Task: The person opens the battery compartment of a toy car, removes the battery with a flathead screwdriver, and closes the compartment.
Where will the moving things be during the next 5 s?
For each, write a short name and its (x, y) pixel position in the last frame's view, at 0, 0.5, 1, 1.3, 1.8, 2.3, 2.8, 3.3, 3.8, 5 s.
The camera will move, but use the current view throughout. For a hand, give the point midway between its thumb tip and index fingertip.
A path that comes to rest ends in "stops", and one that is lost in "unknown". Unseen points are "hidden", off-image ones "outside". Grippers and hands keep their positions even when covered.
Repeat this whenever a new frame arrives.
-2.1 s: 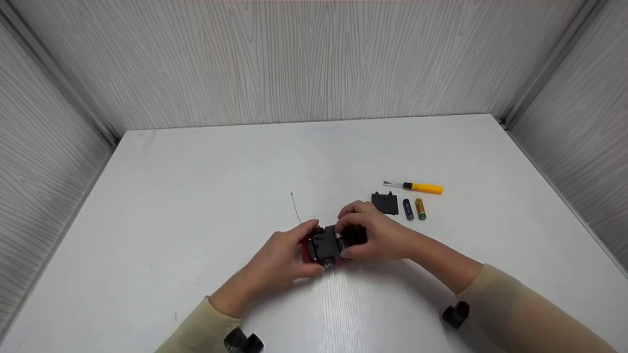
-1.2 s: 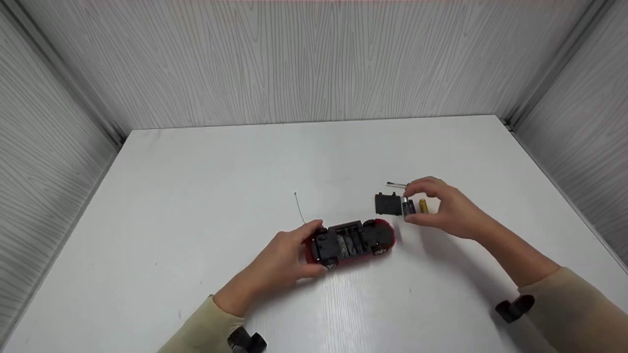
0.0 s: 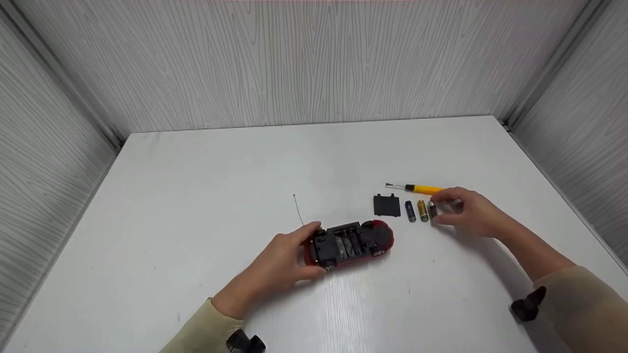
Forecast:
right hand: (428, 207) (428, 206) (428, 200) (425, 194) (398, 209) (378, 229) (373, 225) (369, 218) (357, 209) (344, 205)

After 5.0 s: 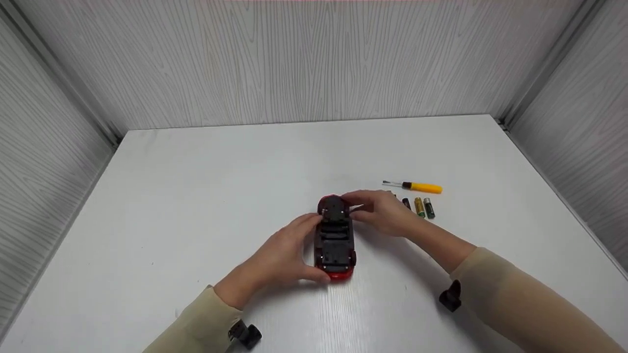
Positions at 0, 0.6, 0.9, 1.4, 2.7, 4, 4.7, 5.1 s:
black battery cover: (384, 201) (384, 201) (383, 203) (382, 203) (383, 204) (341, 225) (333, 231) (333, 230)
right hand: (341, 203) (372, 185) (382, 189) (383, 192) (383, 198) (347, 209) (339, 215) (339, 215)

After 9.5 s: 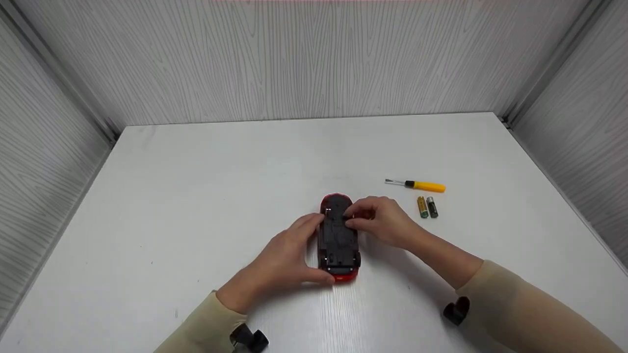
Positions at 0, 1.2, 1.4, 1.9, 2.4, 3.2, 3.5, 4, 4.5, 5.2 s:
red toy car: (339, 237) (339, 238) (339, 238) (337, 236) (339, 233) (337, 232) (338, 231) (336, 228) (336, 217) (334, 205)
black battery cover: (339, 232) (339, 233) (339, 233) (339, 232) (340, 231) (337, 230) (338, 228) (336, 225) (335, 211) (331, 198)
right hand: (342, 217) (342, 219) (342, 219) (346, 205) (349, 202) (354, 206) (359, 208) (362, 208) (367, 203) (367, 197)

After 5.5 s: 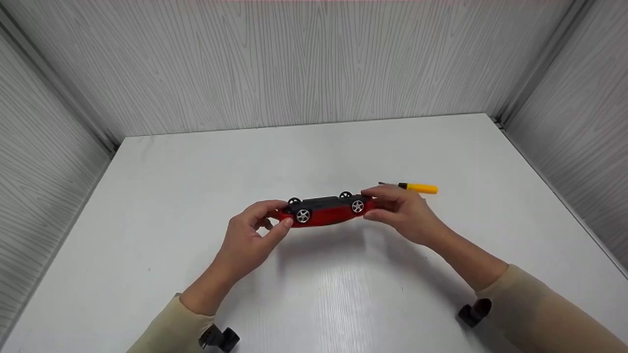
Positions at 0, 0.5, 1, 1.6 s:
red toy car: (326, 210) (326, 210) (327, 205) (322, 195)
left hand: (288, 209) (290, 212) (285, 199) (282, 190)
right hand: (359, 201) (362, 201) (365, 190) (363, 182)

